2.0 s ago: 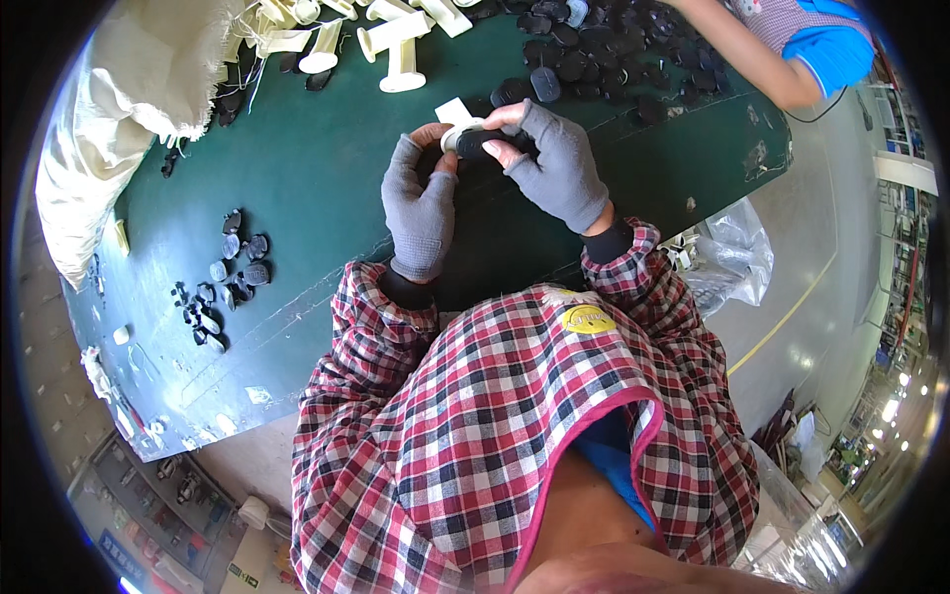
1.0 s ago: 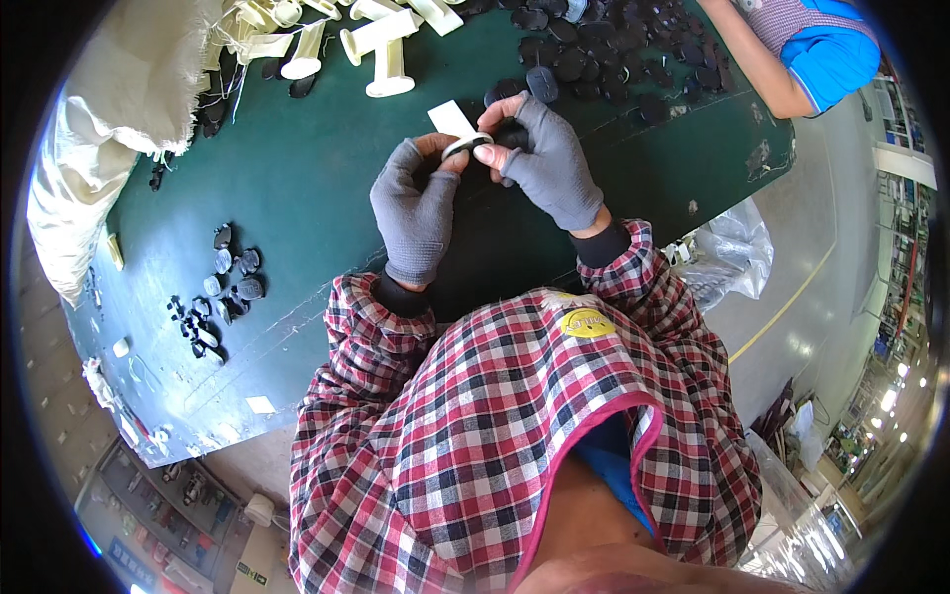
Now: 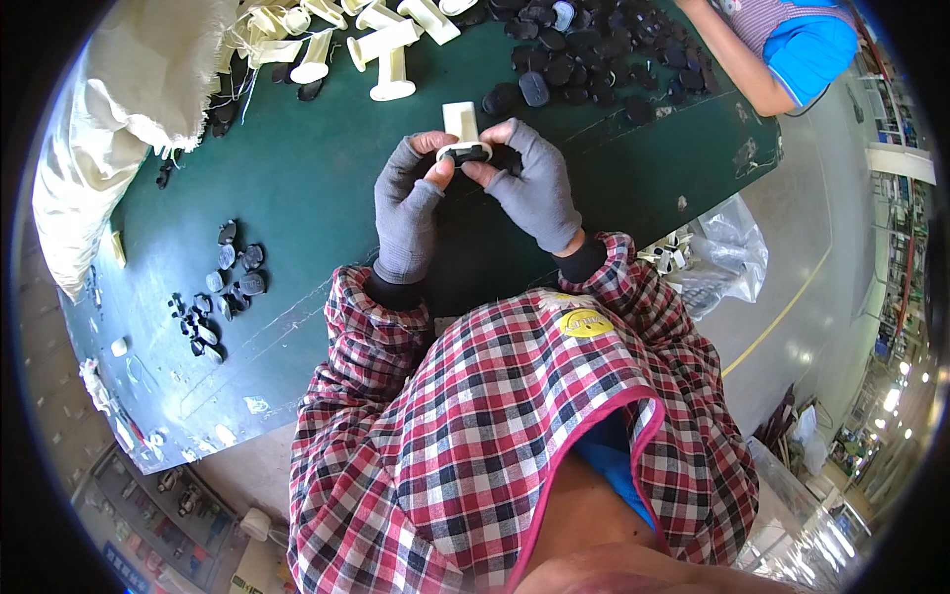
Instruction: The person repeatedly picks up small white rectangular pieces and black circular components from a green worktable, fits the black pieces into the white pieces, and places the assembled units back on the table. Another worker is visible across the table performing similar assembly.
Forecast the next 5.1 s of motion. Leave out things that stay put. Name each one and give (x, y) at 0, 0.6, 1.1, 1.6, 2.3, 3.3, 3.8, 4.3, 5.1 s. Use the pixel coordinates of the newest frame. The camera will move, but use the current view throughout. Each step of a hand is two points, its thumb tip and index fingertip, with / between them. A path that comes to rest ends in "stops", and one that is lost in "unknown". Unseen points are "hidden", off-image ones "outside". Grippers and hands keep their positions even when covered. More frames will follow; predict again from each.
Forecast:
white plastic flanged piece: (392, 76) (392, 76) (392, 76) (392, 76) (432, 78) (488, 142) (484, 137) stops
black oval pad: hidden hidden hidden hidden hidden (515, 159) (493, 156) (491, 155) (482, 157)
left hand: (445, 163)/(451, 146) (455, 170)/(451, 152) (459, 162)/(457, 152) (452, 152)/(454, 145) (419, 103)/(419, 86) (476, 163)/(476, 145) (488, 168)/(484, 151) (481, 165)/(477, 150) (475, 164)/(470, 149)
right hand: (466, 166)/(476, 140) (483, 166)/(488, 147) (482, 158)/(489, 144) (477, 143)/(481, 136) (622, 61)/(621, 43) (534, 155)/(529, 146) (507, 161)/(516, 140) (503, 154)/(505, 134) (496, 149)/(495, 142)

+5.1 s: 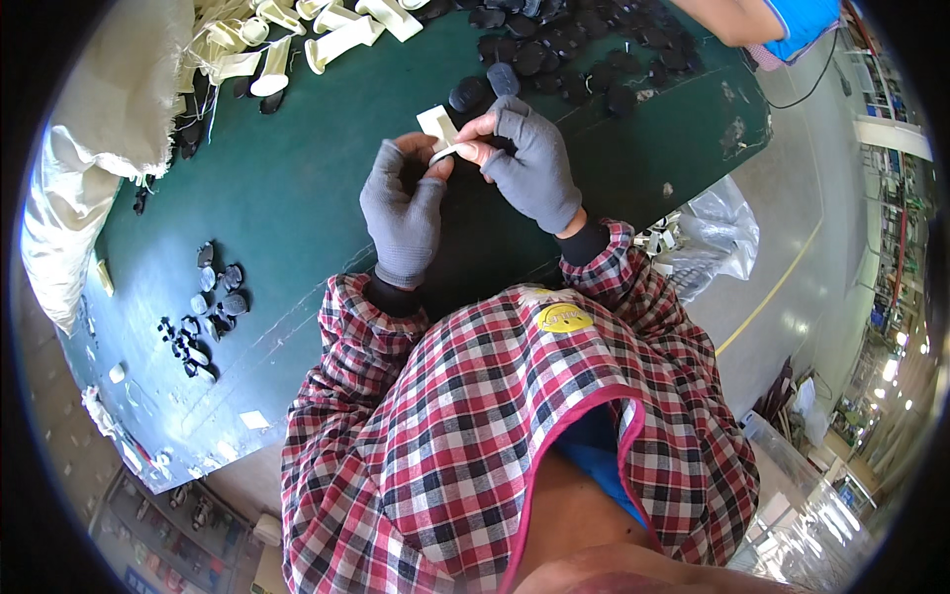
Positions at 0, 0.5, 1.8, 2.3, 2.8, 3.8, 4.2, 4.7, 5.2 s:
white plastic flanged piece: (441, 132) (456, 119) (438, 128) hidden hidden hidden hidden hidden hidden
white plastic flanged piece: (273, 70) (273, 70) (273, 70) (273, 70) (397, 114) (468, 141) stops
black oval pad: hidden hidden hidden hidden (557, 93) (476, 159) (474, 155) (477, 154) (469, 165)
left hand: (443, 164)/(436, 149) (407, 148)/(400, 121) (436, 152)/(434, 144) (277, 103)/(248, 81) (400, 143)/(393, 112) (467, 168)/(460, 150) (464, 166)/(456, 152) (468, 167)/(459, 145) (466, 169)/(457, 153)
right hand: (463, 147)/(462, 140) (460, 154)/(453, 125) (458, 150)/(457, 142) (639, 141)/(635, 131) (543, 90)/(549, 79) (495, 160)/(505, 153) (494, 162)/(502, 154) (494, 155)/(500, 147) (486, 157)/(484, 144)

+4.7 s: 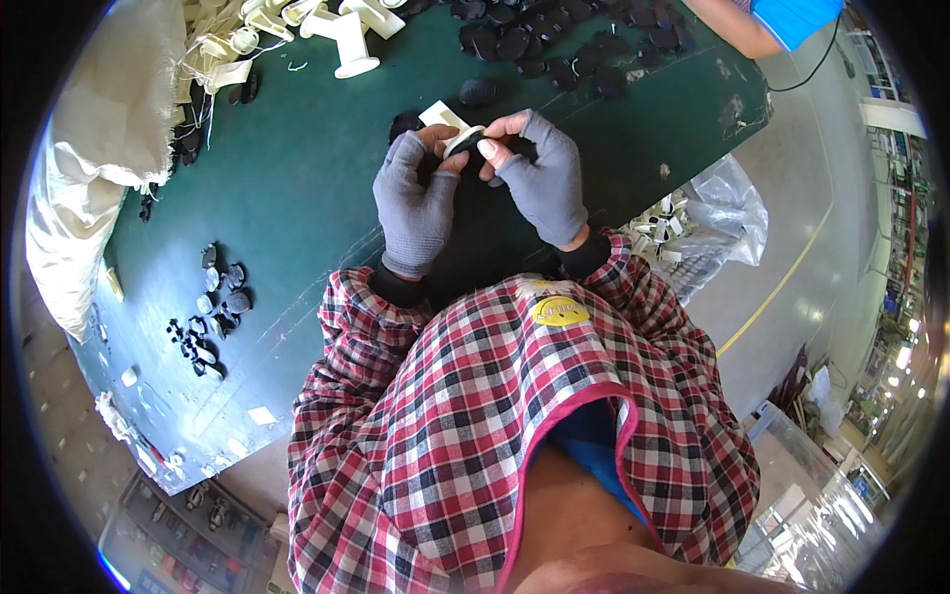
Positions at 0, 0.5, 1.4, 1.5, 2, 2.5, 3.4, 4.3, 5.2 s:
white plastic flanged piece: (352, 48) (352, 48) (352, 48) (352, 48) (352, 48) (352, 48) (352, 48) (373, 85) (423, 123)
black oval pad: hidden hidden hidden hidden hidden hidden hidden (498, 45) (446, 139)
left hand: (459, 158)/(449, 136) (457, 159)/(447, 144) (434, 158)/(442, 139) (436, 160)/(441, 143) (439, 163)/(438, 143) (444, 157)/(443, 144) (399, 162)/(408, 128) (378, 97)/(373, 85) (436, 150)/(428, 131)
right hand: (485, 144)/(490, 135) (476, 147)/(472, 133) (459, 160)/(477, 130) (458, 161)/(473, 131) (466, 156)/(471, 138) (467, 150)/(475, 135) (665, 172)/(665, 164) (499, 65)/(491, 38) (456, 146)/(450, 119)

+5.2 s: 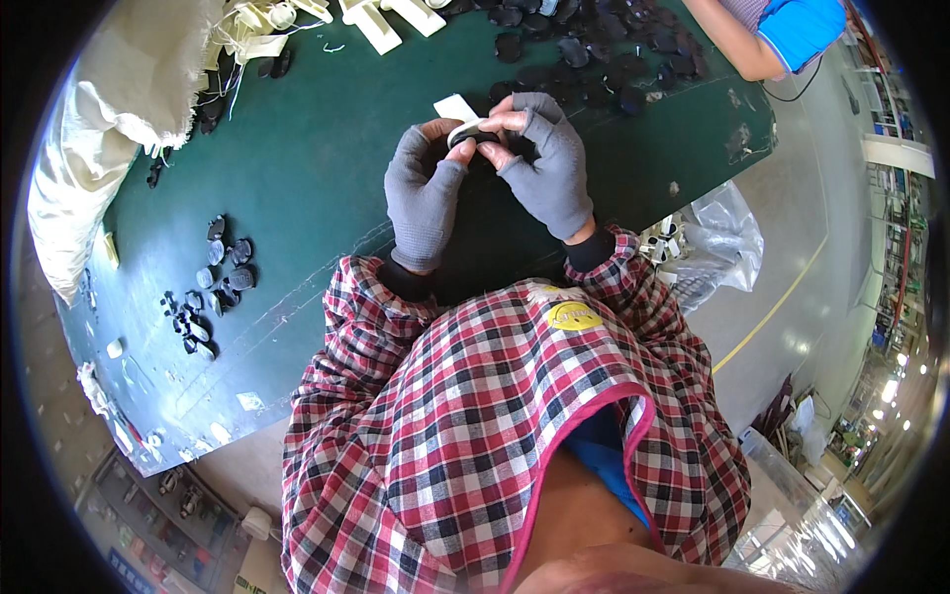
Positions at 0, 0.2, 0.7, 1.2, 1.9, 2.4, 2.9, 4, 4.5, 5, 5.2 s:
left hand: (465, 147)/(458, 127) (464, 147)/(460, 133) (466, 148)/(461, 134) (468, 152)/(465, 129) (469, 149)/(462, 130) (456, 149)/(455, 140) (453, 149)/(459, 126) (458, 150)/(456, 138) (460, 144)/(461, 135) (372, 61)/(363, 26) (408, 60)/(408, 35)
right hand: (485, 145)/(484, 118) (486, 142)/(489, 112) (487, 142)/(496, 130) (489, 141)/(491, 130) (490, 135)/(496, 125) (478, 144)/(477, 123) (488, 137)/(495, 121) (481, 145)/(489, 133) (493, 138)/(492, 132) (670, 142)/(672, 135) (634, 74)/(641, 57)

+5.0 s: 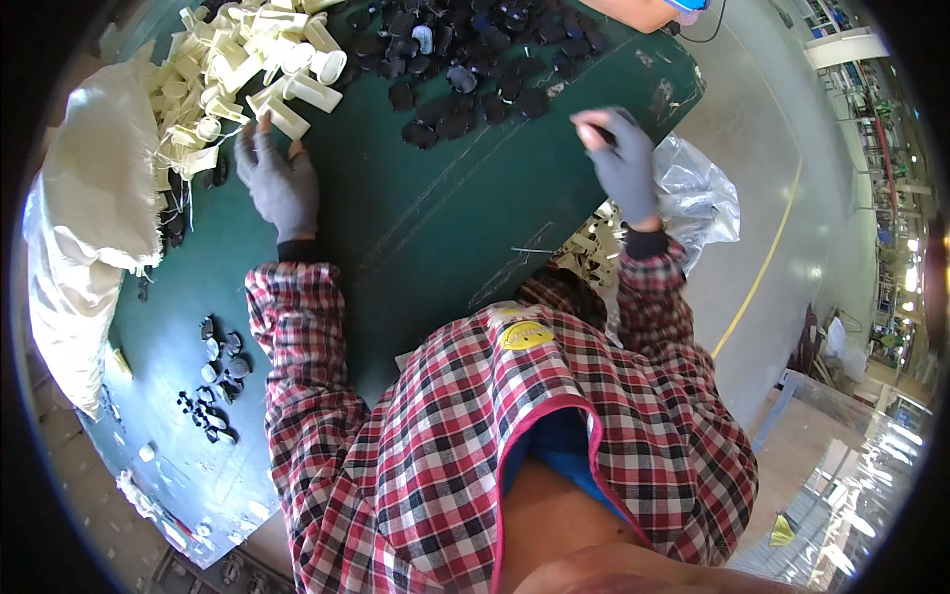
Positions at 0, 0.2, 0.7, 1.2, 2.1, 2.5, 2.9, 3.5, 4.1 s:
white plastic flanged piece: (282, 116) (293, 105) (287, 111) (300, 110) (413, 174) (409, 178) (404, 176) (395, 165) (417, 171)
black oval pad: hidden (537, 68) (514, 109) (467, 169) (430, 190) (428, 194) (422, 193) (413, 193) hidden
left hand: (295, 147)/(277, 119) (326, 135)/(320, 113) (304, 131)/(291, 102) (292, 123)/(296, 95) (422, 204)/(414, 186) (420, 201)/(411, 192) (412, 204)/(405, 191) (394, 202)/(399, 185) (411, 206)/(408, 203)
right hand: (582, 128)/(582, 121) (533, 76)/(534, 57) (503, 109)/(508, 100) (464, 166)/(454, 147) (449, 189)/(446, 175) (437, 192)/(435, 177) (431, 193)/(422, 175) (421, 196)/(430, 179) (430, 200)/(432, 192)

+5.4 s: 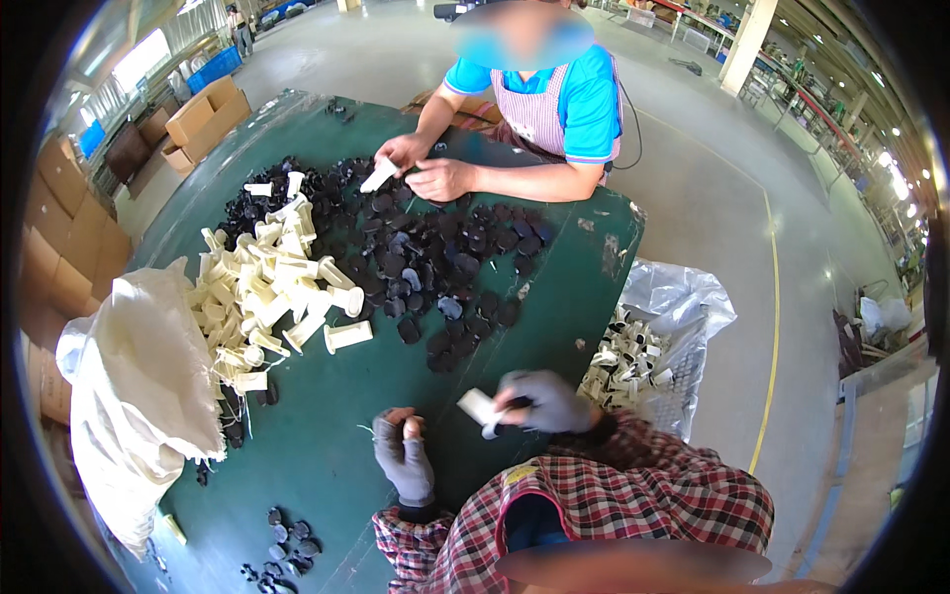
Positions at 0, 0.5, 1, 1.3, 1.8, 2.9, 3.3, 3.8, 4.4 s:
white plastic flanged piece: (304, 330) (309, 326) (356, 326) (379, 397) (397, 396) (401, 401) (401, 405) (407, 392) (396, 401)
left hand: (413, 422)/(413, 418) (322, 337)/(305, 316) (353, 322)/(348, 310) (384, 410)/(377, 401) (409, 419)/(398, 400) (414, 419)/(405, 409) (410, 424)/(405, 419) (403, 424)/(398, 406) (408, 426)/(403, 416)
right hand: (505, 415)/(502, 406) (494, 325)/(490, 322) (398, 274)/(399, 266) (413, 364)/(406, 360) (416, 404)/(413, 393) (420, 406)/(417, 394) (418, 412)/(414, 405) (422, 400)/(421, 390) (421, 417)/(418, 401)

